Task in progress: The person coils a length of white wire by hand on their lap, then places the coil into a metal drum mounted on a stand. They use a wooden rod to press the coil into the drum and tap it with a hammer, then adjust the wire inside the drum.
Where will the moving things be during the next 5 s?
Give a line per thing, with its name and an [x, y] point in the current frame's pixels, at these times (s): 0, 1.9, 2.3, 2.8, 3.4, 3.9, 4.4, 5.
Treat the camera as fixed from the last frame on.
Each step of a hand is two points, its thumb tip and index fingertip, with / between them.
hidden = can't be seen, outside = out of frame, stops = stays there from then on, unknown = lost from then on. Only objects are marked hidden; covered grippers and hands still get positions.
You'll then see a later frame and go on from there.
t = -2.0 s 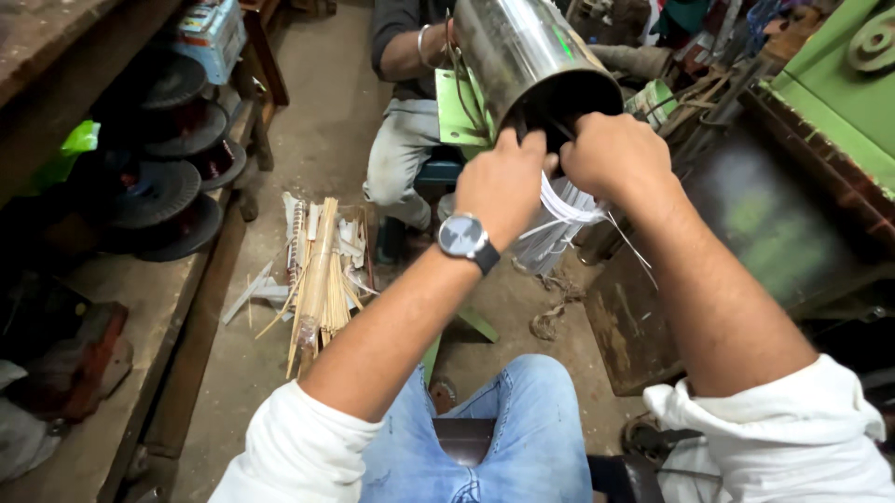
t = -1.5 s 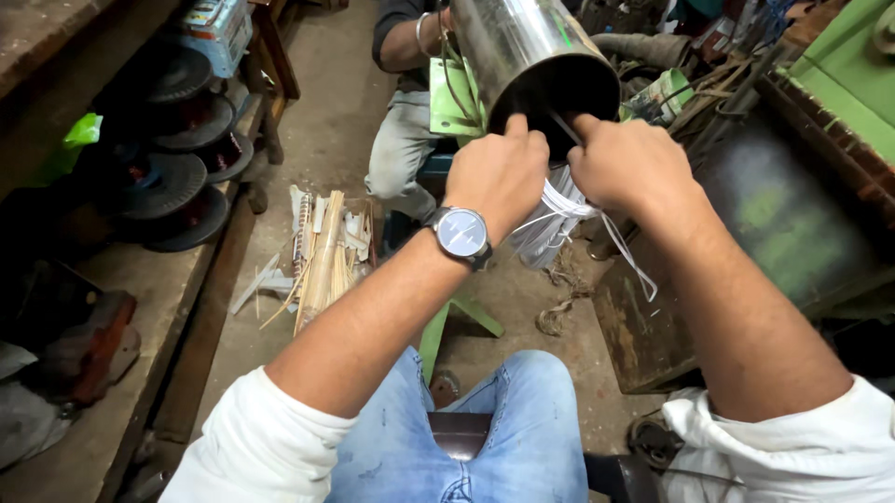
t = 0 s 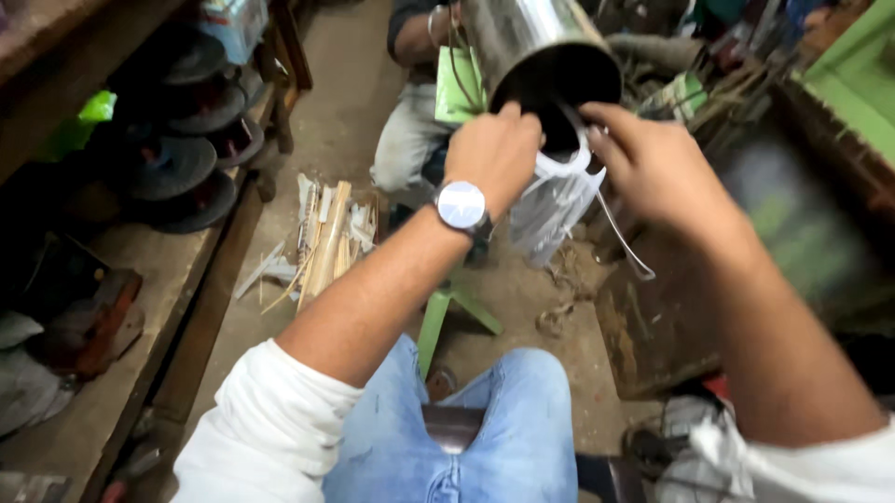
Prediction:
steel cylindrical drum: [541, 59] [542, 83] [557, 82] stops
white wire coil: [562, 162] [543, 148] [541, 154] [534, 154] [536, 139] [538, 152] [540, 148] [530, 152]
left hand: [537, 139]/[523, 145] [635, 0]/[605, 10] [654, 6]/[633, 30] [648, 15]/[617, 33] [650, 18]/[617, 35] [643, 13]/[613, 38] [642, 15]/[609, 46] [644, 15]/[610, 52]
right hand: [590, 145]/[586, 115] [498, 143]/[499, 128] [501, 146]/[508, 119] [489, 144]/[484, 130] [487, 127]/[479, 141] [502, 144]/[494, 142] [503, 136]/[505, 130] [497, 141]/[495, 120]

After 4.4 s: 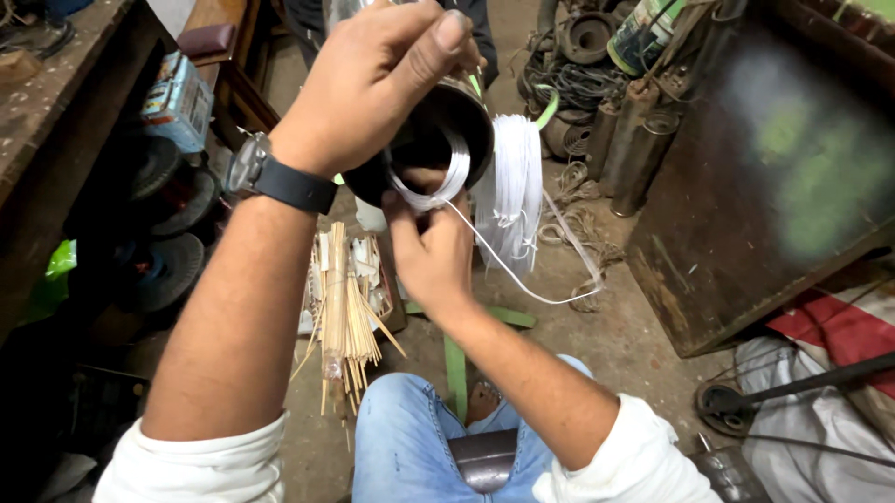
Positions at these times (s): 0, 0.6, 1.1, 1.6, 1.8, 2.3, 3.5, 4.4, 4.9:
steel cylindrical drum: [431, 109] [432, 112] [432, 111] [439, 120] [437, 116] [407, 90] [407, 90] [407, 90] [386, 98]
white wire coil: [431, 196] [429, 197] [430, 193] [426, 193] [424, 191] [431, 184] [448, 183] [439, 176] [434, 171]
left hand: [453, 33]/[457, 61] [446, 37]/[457, 71] [442, 37]/[453, 75] [457, 50]/[448, 84] [453, 45]/[449, 70] [376, 235]/[395, 166] [415, 187]/[413, 184] [430, 174]/[432, 177] [409, 187]/[414, 173]
right hand: [391, 192]/[397, 180] [390, 196]/[391, 165] [397, 194]/[390, 168] [385, 196]/[387, 163] [382, 196]/[384, 179] [464, 306]/[442, 262] [479, 173]/[453, 144] [484, 169]/[456, 146] [469, 182]/[447, 154]

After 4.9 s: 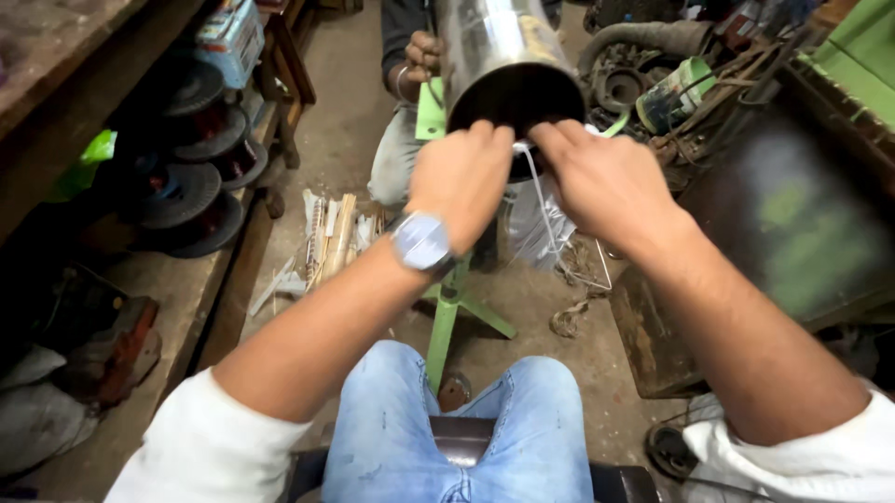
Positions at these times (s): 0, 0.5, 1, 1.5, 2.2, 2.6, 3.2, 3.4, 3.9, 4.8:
white wire coil: [522, 147] [521, 150] [507, 144] [491, 138] [484, 139] hidden hidden hidden hidden hidden
left hand: [491, 156]/[497, 146] [492, 184]/[505, 139] [492, 177]/[492, 156] [468, 144]/[464, 84] [463, 107]/[480, 18] [456, 109]/[473, 20] [457, 100]/[470, 23] [462, 101]/[475, 24] [483, 85]/[497, 17] [467, 107]/[484, 25]
right hand: [553, 162]/[539, 134] [520, 155]/[537, 130] [527, 149]/[524, 128] [510, 173]/[514, 152] [487, 159]/[503, 153] [495, 162]/[510, 161] [495, 155]/[502, 155] [510, 165]/[508, 157] [543, 166]/[526, 138] [517, 159]/[518, 157]

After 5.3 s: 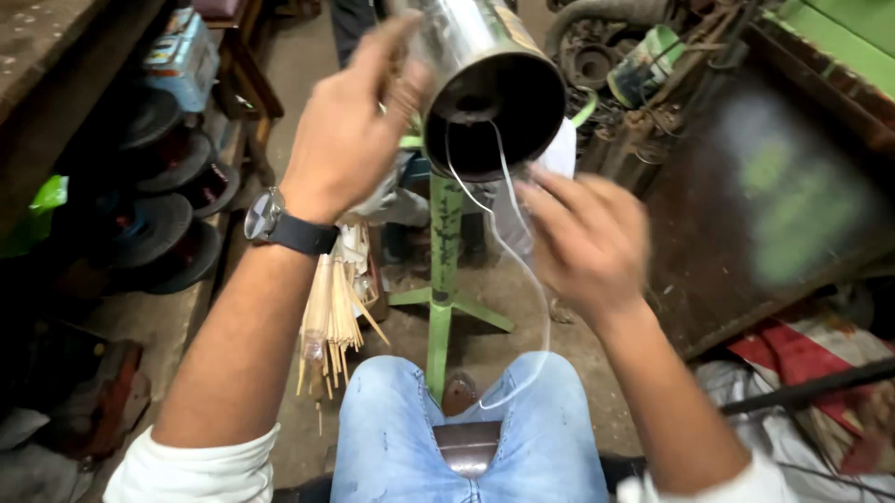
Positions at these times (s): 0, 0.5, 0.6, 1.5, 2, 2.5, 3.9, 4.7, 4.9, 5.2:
steel cylindrical drum: [487, 77] [463, 81] [454, 89] [460, 39] [462, 40] [441, 5] [474, 63] stops
white wire coil: hidden hidden hidden hidden [465, 95] hidden [476, 136] stops
small dark flat tool: hidden [652, 288] [634, 292] [624, 306] [606, 237] hidden hidden hidden hidden hidden
left hand: [412, 77]/[398, 22] outside outside [364, 89]/[319, 65] [556, 170]/[528, 107] [528, 40]/outside [460, 125]/[472, 74] [465, 131]/[461, 127] [464, 128]/[458, 124] [472, 173]/[460, 120]
right hand: [551, 221]/[543, 200] [646, 306]/[665, 295] [632, 306]/[650, 293] [612, 301]/[620, 291] [595, 237]/[597, 219] [509, 129]/[509, 118] [476, 167]/[479, 93] [487, 116]/[485, 103] unknown

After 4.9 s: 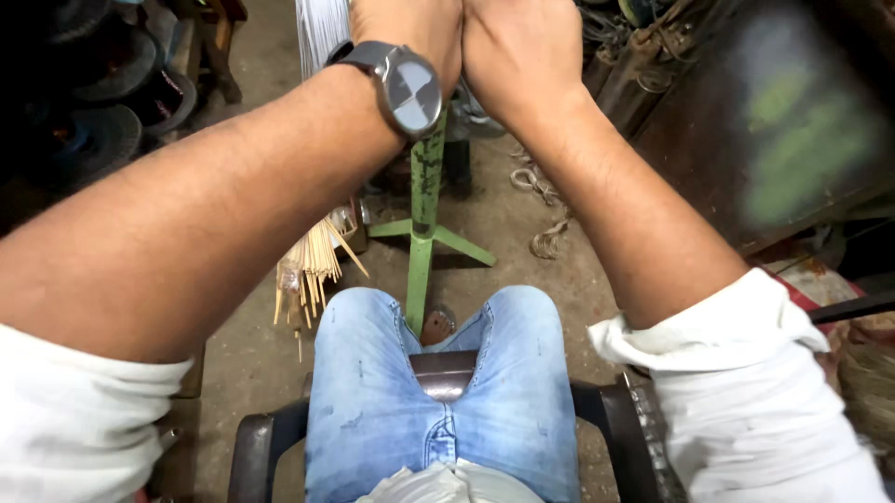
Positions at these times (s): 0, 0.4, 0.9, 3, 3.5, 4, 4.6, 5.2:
long wooden rod: hidden hidden hidden [289, 298] [212, 322] [255, 292] [263, 379] [734, 19]
left hand: [446, 26]/[440, 22] [453, 82]/[440, 11] [454, 73]/[440, 30] [299, 336]/[287, 343] [153, 440]/[169, 472] outside outside [369, 169]/[333, 102]

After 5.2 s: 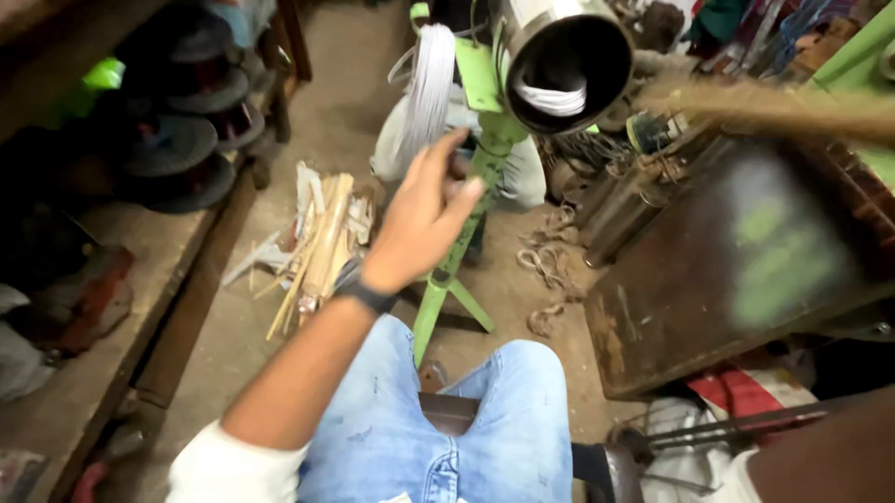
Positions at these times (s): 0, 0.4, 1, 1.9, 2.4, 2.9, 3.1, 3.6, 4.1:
long wooden rod: [783, 109] [754, 92] [719, 73] [774, 95] outside [826, 125] [798, 138] [798, 92] outside
left hand: [474, 186]/[458, 134] [530, 113]/[487, 36] [542, 97]/[593, 28] [543, 125]/[564, 107] [542, 130]/[569, 100] [541, 143]/[558, 106] [541, 140]/[560, 106] [536, 139]/[567, 100] [537, 137]/[566, 97]

